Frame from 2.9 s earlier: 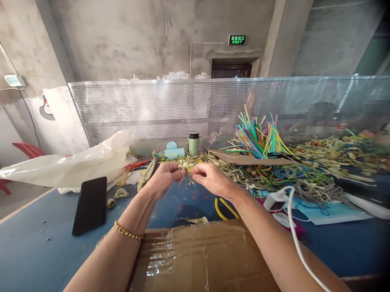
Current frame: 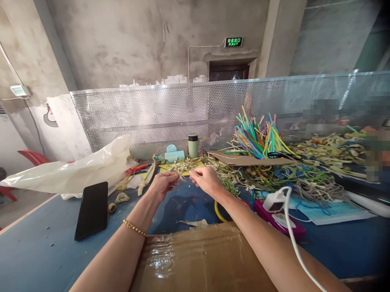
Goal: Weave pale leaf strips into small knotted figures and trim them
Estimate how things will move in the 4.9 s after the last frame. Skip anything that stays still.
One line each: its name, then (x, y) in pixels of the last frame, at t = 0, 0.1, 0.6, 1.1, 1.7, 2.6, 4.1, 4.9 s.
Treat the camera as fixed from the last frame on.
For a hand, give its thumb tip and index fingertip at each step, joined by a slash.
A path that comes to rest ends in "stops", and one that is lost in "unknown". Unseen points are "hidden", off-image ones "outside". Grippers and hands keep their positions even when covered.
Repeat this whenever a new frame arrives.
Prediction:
pale corn husk: (148, 175) (148, 175) (148, 175) (148, 175) (148, 175) (150, 174) (196, 152) (187, 160)
left hand: (183, 176)/(179, 177) (178, 175)/(174, 176) (170, 170)/(166, 169) (172, 171)/(169, 169) (167, 159)/(165, 158) (148, 186)/(141, 184) (193, 175)/(194, 173) (182, 175)/(185, 168)
right hand: (189, 173)/(191, 183) (183, 181)/(186, 191) (131, 291)/(142, 250) (140, 257)/(145, 250) (140, 256)/(144, 250) (132, 286)/(141, 249) (196, 157)/(197, 162) (191, 165)/(189, 163)

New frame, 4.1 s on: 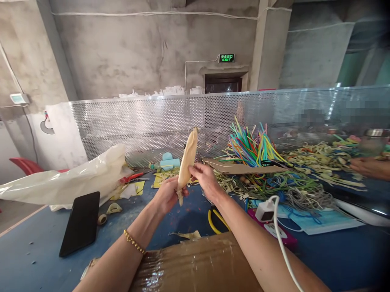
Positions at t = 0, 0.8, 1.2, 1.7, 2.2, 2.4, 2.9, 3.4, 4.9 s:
pale corn husk: (188, 161) (180, 169) (177, 171) (180, 170) (182, 173) (180, 167) (182, 168) (198, 157) (161, 155)
pale husk leaf: hidden hidden hidden hidden hidden hidden hidden (157, 171) (180, 176)
left hand: (185, 184)/(187, 181) (174, 184)/(177, 176) (174, 173)/(177, 173) (181, 172)/(186, 176) (189, 183)/(190, 181) (184, 177)/(184, 179) (181, 173)/(181, 174) (176, 170)/(176, 170) (169, 170)/(167, 173)
right hand: (188, 166)/(190, 171) (183, 174)/(182, 171) (187, 176)/(185, 176) (190, 172)/(189, 168) (190, 177)/(187, 174) (191, 174)/(189, 170) (187, 167)/(185, 170) (192, 162)/(191, 161) (193, 162)/(190, 173)

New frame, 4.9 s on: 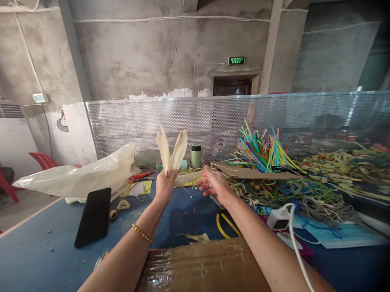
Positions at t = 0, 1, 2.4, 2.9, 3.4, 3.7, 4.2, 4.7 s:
pale corn husk: (171, 157) (198, 164) (171, 158) (163, 165) (164, 167) (176, 164) (180, 162) (185, 168)
long pointed husk leaf: hidden (226, 155) (215, 167) (170, 259) (224, 154) hidden hidden hidden
left hand: (178, 171)/(176, 175) (186, 170)/(192, 180) (181, 166)/(179, 176) (170, 174)/(167, 175) (173, 178)/(169, 176) (182, 180)/(180, 179) (187, 172)/(181, 179) (186, 177)/(186, 177)
right hand: (203, 165)/(199, 176) (204, 162)/(200, 166) (194, 170)/(192, 175) (163, 221)/(150, 218) (209, 154)/(203, 159) (196, 170)/(194, 169) (183, 169)/(181, 173) (193, 173)/(191, 176)

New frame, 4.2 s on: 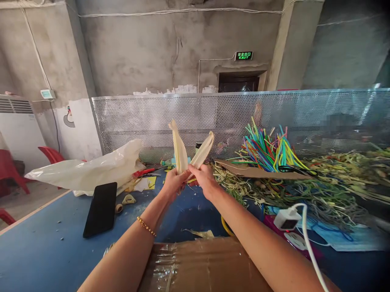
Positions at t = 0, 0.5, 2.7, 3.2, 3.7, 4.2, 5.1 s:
pale corn husk: (186, 159) (191, 165) (163, 196) stops
black smartphone: (101, 209) (101, 209) (106, 201) (120, 194) (177, 181) (175, 185) (177, 185)
left hand: (193, 168)/(187, 175) (192, 174)/(191, 174) (121, 206)/(95, 198) (130, 200)/(108, 181) (176, 196)/(162, 167) (161, 177)/(181, 186) (162, 177)/(185, 187)
right hand: (189, 166)/(187, 169) (199, 170)/(196, 173) (172, 218)/(176, 224) (171, 208)/(171, 212) (179, 178)/(175, 181) (183, 174)/(178, 176) (183, 175)/(178, 176)

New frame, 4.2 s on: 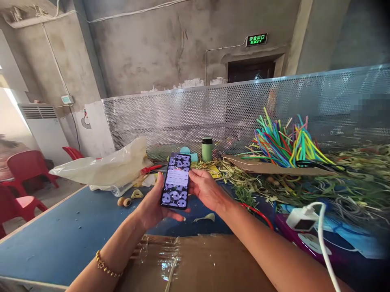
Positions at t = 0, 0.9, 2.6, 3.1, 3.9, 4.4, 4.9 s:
pale corn husk: (167, 191) (167, 191) (167, 191) (170, 191) (194, 177) (194, 175) (184, 162)
black smartphone: (177, 181) (178, 181) (111, 199) (108, 203) stops
left hand: (164, 173)/(185, 182) (165, 173)/(189, 183) (119, 204)/(103, 203) (163, 201)/(162, 195) (185, 182)/(188, 181) (186, 180)/(192, 174) (180, 171)/(181, 161)
right hand: (186, 170)/(182, 172) (186, 170)/(181, 172) (191, 174)/(188, 171) (190, 194)/(186, 192) (206, 178)/(203, 181) (200, 175)/(202, 178) (199, 174)/(195, 173)

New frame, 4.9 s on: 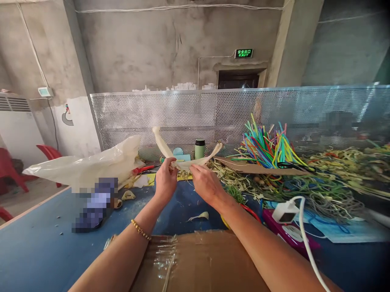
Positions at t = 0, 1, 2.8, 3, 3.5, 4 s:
pale corn husk: (180, 161) (204, 159) (200, 172) (197, 182) (191, 172) (199, 158)
left hand: (175, 170)/(176, 161) (197, 182)/(194, 169) unknown
right hand: (194, 174)/(189, 173) (196, 166)/(196, 169) (203, 182)/(205, 184) (206, 188)/(207, 188) (194, 184)/(193, 186) (198, 169)/(194, 170)

